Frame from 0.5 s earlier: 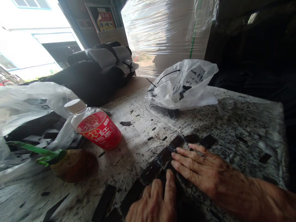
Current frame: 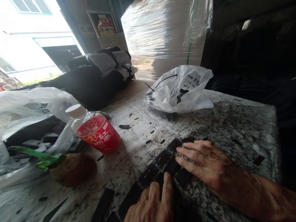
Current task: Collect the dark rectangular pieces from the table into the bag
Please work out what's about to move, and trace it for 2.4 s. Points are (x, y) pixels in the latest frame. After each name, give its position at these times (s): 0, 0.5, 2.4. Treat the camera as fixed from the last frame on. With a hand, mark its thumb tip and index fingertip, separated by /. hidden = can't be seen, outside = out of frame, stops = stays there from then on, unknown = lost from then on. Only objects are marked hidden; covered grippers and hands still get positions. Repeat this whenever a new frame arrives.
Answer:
right hand: (195, 163)/(177, 160) (192, 176)/(171, 172) (258, 209)/(253, 207)

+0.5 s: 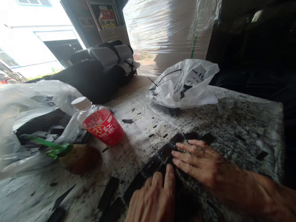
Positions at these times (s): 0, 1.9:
left hand: (155, 193)/(170, 166) outside
right hand: (193, 165)/(173, 161) (257, 194)/(252, 193)

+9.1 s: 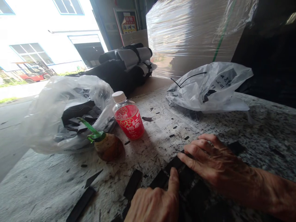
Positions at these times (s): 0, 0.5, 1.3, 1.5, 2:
stack of dark rectangular pieces: hidden hidden hidden (157, 188) (163, 219)
right hand: (193, 159)/(180, 157) (194, 168)/(179, 167) (193, 165)/(179, 169) (192, 165)/(178, 172) (191, 205)/(178, 200)

